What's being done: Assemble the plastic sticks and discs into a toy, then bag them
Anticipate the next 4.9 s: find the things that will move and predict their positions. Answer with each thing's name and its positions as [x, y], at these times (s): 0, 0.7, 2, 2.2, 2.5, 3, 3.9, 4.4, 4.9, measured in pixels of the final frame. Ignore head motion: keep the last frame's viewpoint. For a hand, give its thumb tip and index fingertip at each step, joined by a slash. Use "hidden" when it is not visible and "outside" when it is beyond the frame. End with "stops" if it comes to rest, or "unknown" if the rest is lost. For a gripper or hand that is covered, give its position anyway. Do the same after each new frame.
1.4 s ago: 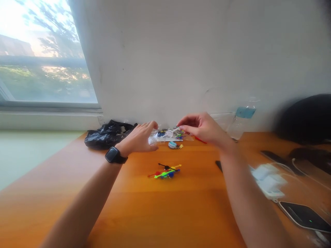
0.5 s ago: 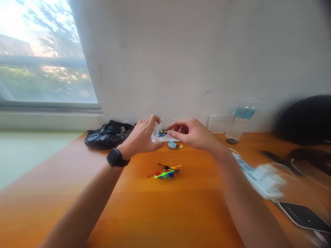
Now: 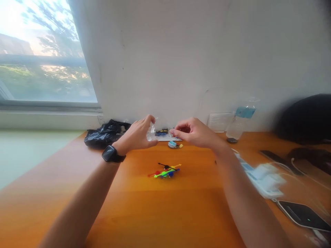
clear plastic bag: [151, 134] [148, 135] [149, 135] [149, 135] [149, 135] [151, 141] [156, 142] stops
black stick with disc: [167, 167] [167, 167] [165, 164] [163, 153] [171, 130] [168, 130] [165, 139] [163, 141] [162, 147]
left hand: [158, 140]/[156, 125] [154, 142]/[151, 127] [154, 141]/[152, 127] [154, 141]/[151, 127] [154, 141]/[152, 127] [160, 149]/[161, 131] [161, 149]/[166, 132] [159, 147]/[164, 133] [158, 147]/[163, 135]
right hand: [171, 134]/[178, 140] [176, 175]/[177, 168] [171, 165]/[171, 164] [170, 155]/[170, 154] [175, 130]/[177, 131] [174, 126]/[172, 127] [173, 131]/[172, 134] [172, 136]/[171, 138] [169, 136]/[170, 138]

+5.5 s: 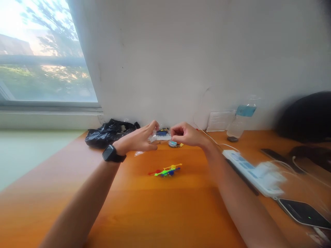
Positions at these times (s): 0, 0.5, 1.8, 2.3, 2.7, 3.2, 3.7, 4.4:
clear plastic bag: [151, 141] [146, 141] [149, 147] [152, 149] [155, 150] [154, 148] [162, 147] [154, 144]
yellow stick with disc: [173, 167] [173, 167] [166, 129] [163, 134] [155, 145] [152, 148] [160, 150] [152, 150]
left hand: [155, 145]/[158, 133] [150, 143]/[152, 134] [156, 149]/[162, 136] [156, 152]/[161, 137] [168, 155]/[162, 136] [165, 128]/[155, 133] [160, 134]/[154, 140] [151, 149]/[145, 146]
right hand: [174, 139]/[177, 140] [171, 165]/[170, 163] [177, 119]/[177, 118] [174, 129]/[174, 129] [172, 134]/[169, 135] [163, 138]/[164, 137] [168, 137]/[169, 137] [166, 141]/[163, 142]

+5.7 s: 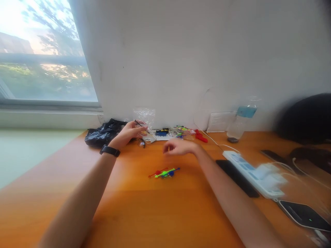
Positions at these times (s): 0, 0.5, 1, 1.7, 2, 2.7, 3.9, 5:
clear plastic bag: [145, 123] [149, 126] [150, 128] [150, 136] [150, 138] [150, 138] [152, 145] [155, 149]
black stick with disc: [141, 126] [144, 129] [145, 130] [147, 134] [147, 135] [148, 135] [150, 141] [153, 144]
red stick with disc: [158, 173] [158, 173] [158, 173] [158, 173] [158, 173] [156, 152] [166, 130] [167, 139]
left hand: [149, 127]/[146, 125] [152, 132]/[150, 127] [153, 135]/[149, 132] [155, 141]/[151, 138] [155, 143]/[152, 140] [155, 144]/[151, 141] [153, 151]/[155, 145] [153, 155]/[159, 149]
right hand: [165, 155]/[166, 154] [165, 174]/[165, 171] [166, 175]/[166, 172] [166, 175]/[166, 173] [164, 176]/[166, 173] [162, 154]/[161, 154] [174, 127]/[168, 129] [174, 131]/[169, 133]

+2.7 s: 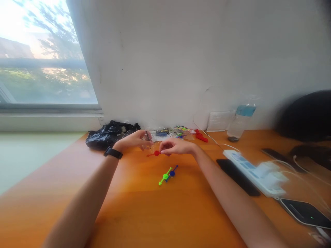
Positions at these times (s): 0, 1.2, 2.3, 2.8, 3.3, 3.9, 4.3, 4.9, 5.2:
clear plastic bag: [150, 138] [152, 146] [156, 150] [157, 148] [152, 122] [151, 130] [160, 147] [162, 150] [163, 149]
black stick with disc: [148, 136] [151, 141] [153, 145] [154, 144] [153, 129] hidden hidden hidden hidden
red stick with disc: [157, 153] [166, 131] [167, 140] [164, 148] [151, 125] [149, 132] [159, 146] [158, 144] [160, 147]
green stick with disc: [165, 177] [165, 177] [165, 177] [165, 177] [165, 177] [165, 177] [166, 177] [163, 144] [166, 128]
left hand: [155, 145]/[152, 142] [154, 152]/[156, 146] [153, 156]/[160, 149] [155, 153]/[161, 147] [161, 129]/[163, 124] [159, 134]/[159, 131] [169, 149]/[166, 148] [169, 152]/[167, 149] [169, 153]/[168, 149]
right hand: [162, 155]/[161, 155] [173, 127]/[168, 130] [174, 132]/[169, 134] [170, 131]/[168, 133] [170, 123]/[172, 104] [171, 136]/[169, 137] [172, 174]/[171, 171] [167, 141]/[166, 140] [172, 127]/[170, 127]

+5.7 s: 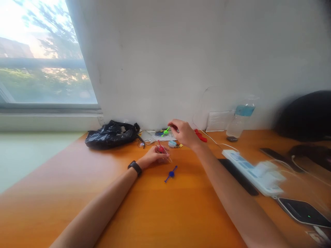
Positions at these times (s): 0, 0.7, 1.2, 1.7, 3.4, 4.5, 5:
green stick with disc: [166, 132] [169, 137] [170, 148] [169, 144] hidden [170, 152] [169, 149]
blue stick with disc: [171, 174] [171, 174] [171, 174] [171, 174] [165, 146] [171, 147] [172, 149]
right hand: [173, 127]/[167, 128] [170, 130]/[166, 134] [171, 139]/[165, 141] [169, 135]/[165, 137] [163, 142]/[159, 140] [169, 138]/[172, 141] [169, 144]/[173, 144]

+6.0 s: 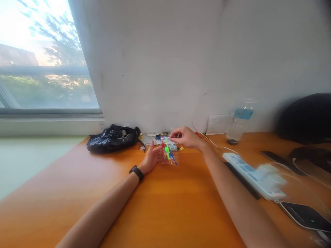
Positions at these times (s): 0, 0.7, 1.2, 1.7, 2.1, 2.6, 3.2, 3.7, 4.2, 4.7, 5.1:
clear plastic bag: [169, 152] [172, 150] [171, 155] [170, 154] [171, 156] [172, 157] [173, 159] [173, 156] [172, 147] [169, 151] [166, 147]
black stick with disc: hidden hidden hidden hidden hidden hidden hidden hidden [168, 148] [163, 149] [160, 147]
red stick with disc: [164, 145] [167, 146] [166, 149] [165, 148] [167, 152] [168, 153] [170, 155] [169, 150] [170, 148] [165, 149] [164, 147]
green stick with disc: [167, 149] [173, 148] [172, 148] [172, 152] [172, 155] [172, 156] [177, 159] [175, 155] [174, 147] [173, 148] [172, 148]
blue stick with disc: [171, 156] [173, 154] [172, 157] [174, 156] [175, 159] [175, 160] [176, 162] [175, 160] [178, 150] [173, 156] [170, 156]
left hand: [155, 141]/[169, 148] [163, 145]/[169, 146] [166, 150]/[172, 148] [174, 161]/[175, 154] [172, 162]/[175, 155] [172, 162]/[176, 155] [174, 162]/[177, 157] [171, 150]/[174, 153] [165, 136]/[166, 138] [165, 135]/[163, 138] [160, 131]/[160, 126]
right hand: [171, 142]/[171, 144] [170, 140]/[171, 142] [168, 141]/[168, 142] [167, 147]/[163, 138] [166, 149]/[163, 140] [166, 150]/[163, 143] [169, 151]/[169, 149] [172, 146]/[168, 129] [172, 137]/[171, 136] [170, 132]/[171, 131] [171, 129]/[169, 126]

